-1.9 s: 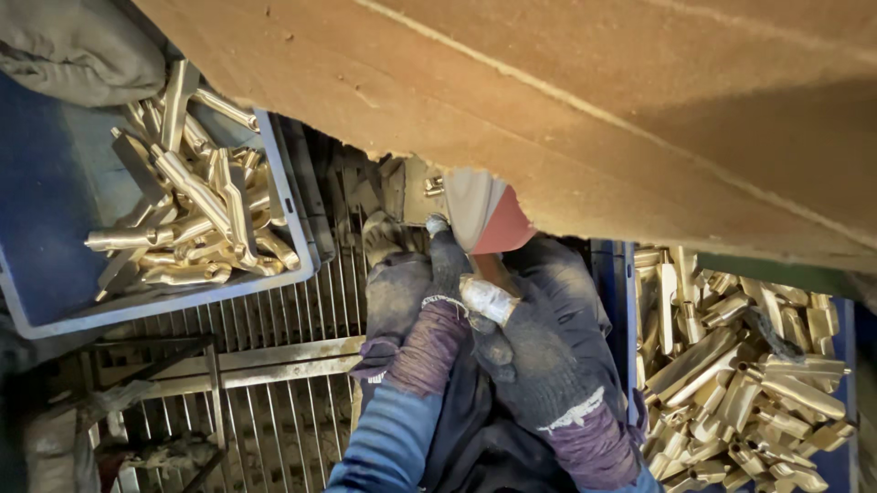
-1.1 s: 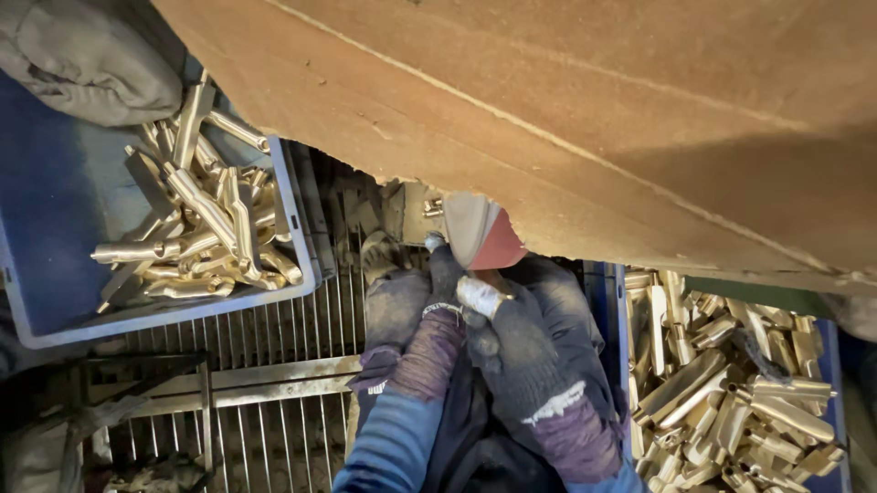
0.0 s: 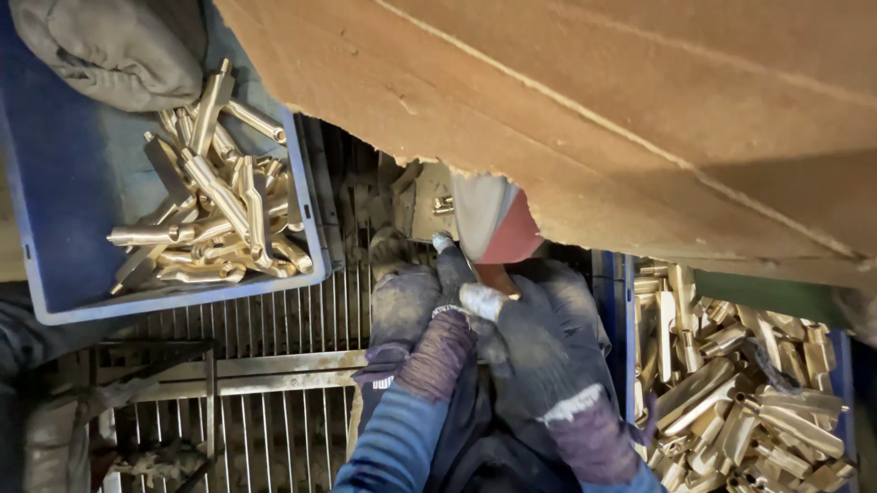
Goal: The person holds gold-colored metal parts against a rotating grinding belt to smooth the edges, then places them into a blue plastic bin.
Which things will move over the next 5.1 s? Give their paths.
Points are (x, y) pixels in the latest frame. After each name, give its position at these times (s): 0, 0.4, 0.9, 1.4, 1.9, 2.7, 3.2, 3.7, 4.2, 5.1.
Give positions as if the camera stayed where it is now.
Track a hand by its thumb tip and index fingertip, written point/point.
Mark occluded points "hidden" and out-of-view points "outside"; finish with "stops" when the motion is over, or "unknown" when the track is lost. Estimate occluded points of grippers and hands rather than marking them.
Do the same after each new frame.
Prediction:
brass handle-shaped part: (493, 277) (495, 285) (487, 407) (490, 432) (547, 427) (501, 362) (494, 287) (490, 273) (485, 266) (482, 277)
crumpled gray rag: hidden hidden (481, 315) (459, 331) (447, 464) (491, 317) (491, 263) (493, 249) (496, 238) (482, 256)
left hand: (463, 259)/(467, 258) (474, 239)/(478, 238) (439, 314)/(457, 299) (431, 373)/(426, 342) (458, 473)/(445, 419) (459, 318)/(474, 296) (467, 256)/(477, 251) (461, 247)/(470, 242) (468, 243)/(477, 239) (479, 258)/(484, 248)
right hand: (472, 309)/(464, 313) (477, 318)/(473, 324) outside/(473, 457) outside/(504, 481) (533, 465)/(516, 423) (513, 486)/(490, 391) (492, 334)/(474, 313) (481, 300)/(475, 296) (477, 324)/(471, 293) (462, 320)/(458, 299)

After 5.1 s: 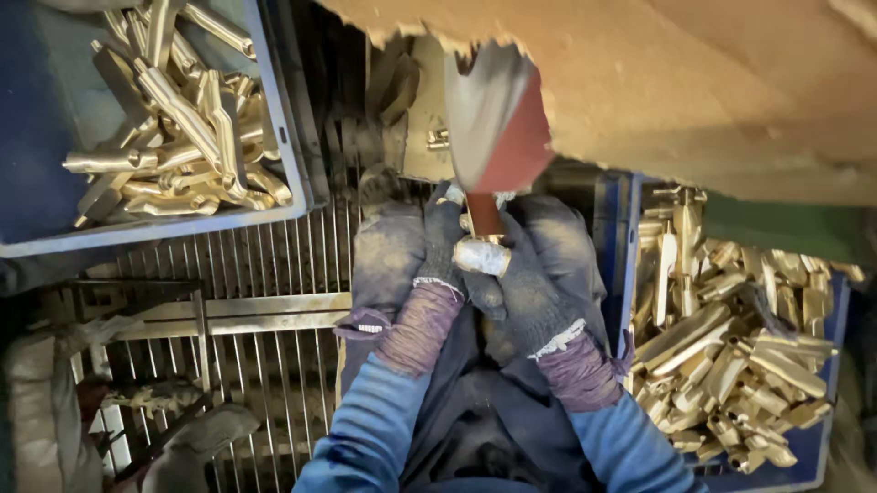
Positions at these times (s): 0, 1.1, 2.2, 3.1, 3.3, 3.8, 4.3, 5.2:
brass handle-shaped part: (482, 214) (472, 209) (497, 404) (478, 215) (477, 210) (496, 206) (492, 263) (520, 271)
crumpled gray rag: (480, 199) (494, 194) (510, 385) (482, 196) (491, 194) (512, 190) (475, 248) (475, 243)
left hand: (477, 200)/(482, 190) (475, 197)/(475, 181) (466, 383)/(475, 339) (447, 207)/(456, 190) (453, 193)/(466, 187) (467, 184)/(469, 172) (441, 236)/(446, 209) (463, 214)/(461, 197)
right hand: (467, 244)/(462, 225) (466, 267)/(463, 245) outside/(476, 424) (471, 277)/(469, 261) (467, 247)/(460, 234) (469, 248)/(468, 234) (495, 330)/(481, 301) (522, 333)/(541, 302)

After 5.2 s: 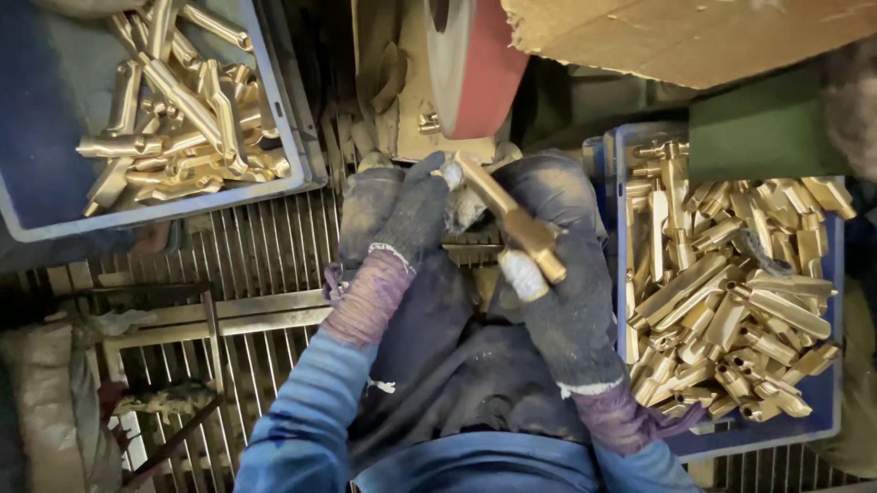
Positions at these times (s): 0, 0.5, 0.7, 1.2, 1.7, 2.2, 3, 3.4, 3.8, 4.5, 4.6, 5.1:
brass handle-shaped part: (508, 215) (497, 175) (490, 166) (466, 154) (454, 155) (475, 162) (487, 232) (481, 195) (482, 182) (472, 172) (473, 176) (467, 187)
crumpled gray rag: (466, 203) (466, 190) (462, 183) (449, 187) (442, 193) (452, 185) (476, 191) (480, 173) hidden hidden hidden hidden
left hand: (451, 173)/(450, 159) (449, 151)/(460, 149) (443, 146)/(453, 147) (426, 150)/(437, 152) (414, 163)/(425, 165) (428, 150)/(439, 152) (443, 187)/(450, 169) (449, 161)/(460, 155) (467, 153)/(459, 157) (440, 146)/(449, 155) (439, 148)/(448, 156) (445, 147)/(449, 143)
right hand: (509, 257)/(527, 227) (472, 179)/(489, 153) (459, 165)/(475, 146) (443, 146)/(462, 150) (426, 139)/(440, 140) (463, 175)/(477, 164) (492, 236)/(467, 227) (452, 197)/(468, 188) (469, 152)/(455, 158) (440, 154)/(429, 125) (435, 160)/(427, 132) (462, 157)/(440, 166)

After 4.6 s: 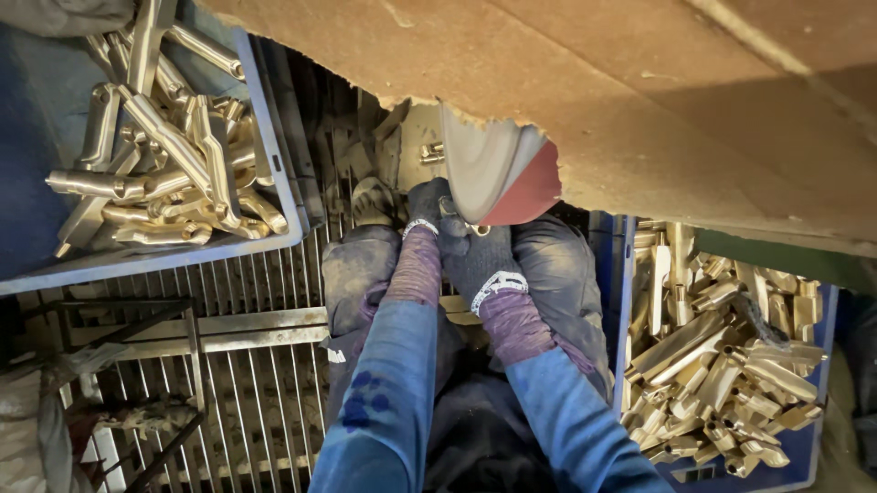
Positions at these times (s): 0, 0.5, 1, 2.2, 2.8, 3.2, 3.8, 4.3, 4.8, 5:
brass handle-shaped part: (480, 226) (476, 247) (513, 424) (525, 376) (511, 257) (492, 231) (466, 215) (472, 217) (511, 268) (514, 360)
crumpled gray rag: hidden hidden (499, 364) (464, 314) (469, 246) (459, 236) (443, 235) (448, 230) (470, 257) (469, 287)
left hand: (441, 179)/(448, 186) (449, 185)/(453, 180) (473, 359)/(486, 320) (465, 315)/(476, 287) (441, 228)/(443, 201) (436, 210)/(447, 195) (420, 200)/(431, 200) (423, 202)/(433, 190) (444, 233)/(451, 210) (441, 294)/(452, 253)
right hand: (448, 232)/(443, 208) (484, 251)/(459, 257) (540, 411)/(483, 406) (590, 424)/(546, 396) (507, 304)/(541, 284) (481, 258)/(500, 242) (450, 234)/(468, 230) (464, 244)/(482, 235) (514, 330)/(533, 302) (546, 462)/(552, 388)

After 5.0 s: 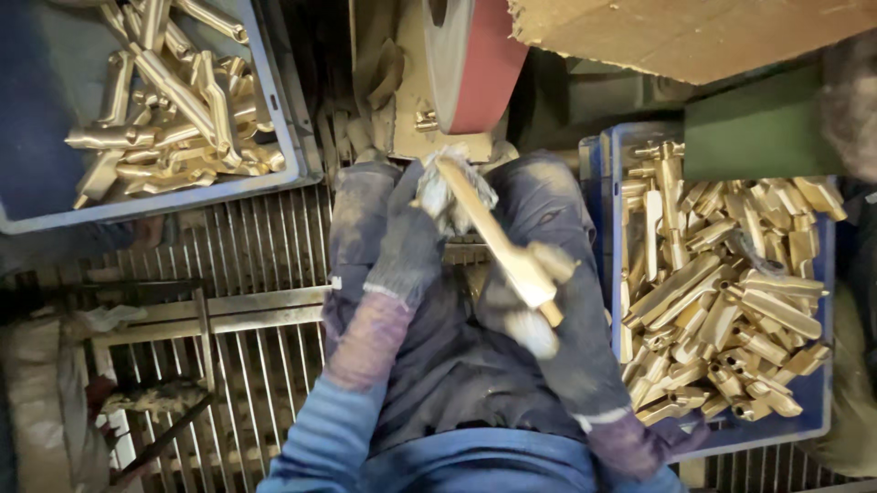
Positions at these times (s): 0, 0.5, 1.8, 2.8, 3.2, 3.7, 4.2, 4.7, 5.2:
brass handle-shaped part: (500, 240) (498, 240) (472, 165) (480, 202) (484, 294) (425, 273) (117, 143) (145, 108) (173, 74)
crumpled gray rag: (459, 189) (471, 179) hidden (461, 162) (446, 240) (327, 229) (189, 189) (290, 262) (338, 306)
left hand: (433, 195)/(442, 158) (443, 191)/(448, 168) (440, 141)/(447, 141) (449, 160)/(451, 142) (432, 244)/(423, 200) (328, 251)/(316, 210) (152, 167)/(166, 166) (286, 274)/(282, 247) (335, 324)/(339, 282)
right hand: (524, 302)/(534, 253) (520, 232)/(476, 231) (444, 109)/(431, 112) (493, 203)/(463, 204) (512, 291)/(464, 297) (506, 269)/(482, 248) (503, 251)/(483, 235) (648, 231)/(653, 214) (620, 220)/(634, 216)

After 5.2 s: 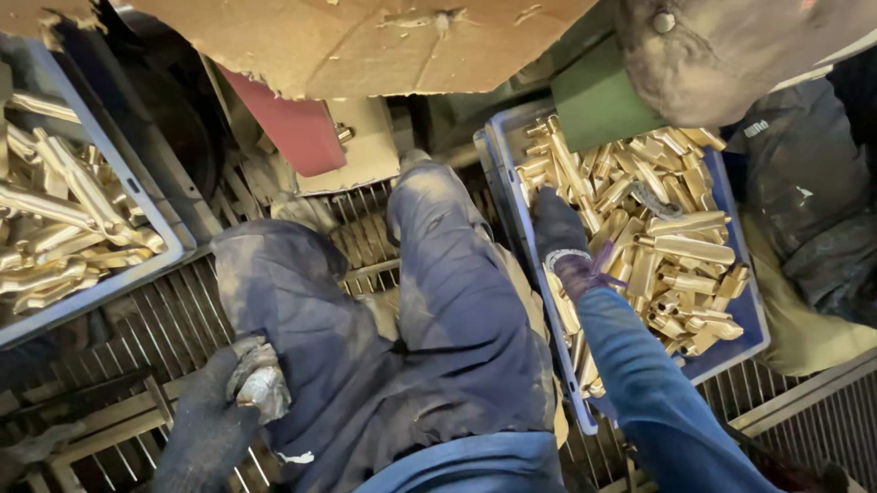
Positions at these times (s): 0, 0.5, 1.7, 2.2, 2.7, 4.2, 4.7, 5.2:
brass handle-shaped part: hidden (544, 195) (397, 336) (362, 240) (339, 180) (334, 176) (328, 184) (325, 172)
crumpled gray rag: (260, 379) (341, 363) (350, 265) (349, 214) (347, 177) (372, 158) stops
left hand: (260, 399)/(258, 354) (316, 367)/(306, 327) (344, 285)/(346, 241) (326, 230)/(327, 213) (331, 180)/(341, 171) (347, 178)/(354, 165) stops
right hand: (529, 213)/(541, 205) (530, 202)/(545, 195) (404, 334)/(372, 344) (353, 293)/(340, 276) (319, 190)/(310, 199) (308, 158)/(291, 181) (278, 189)/(289, 189) (279, 180)/(285, 178)

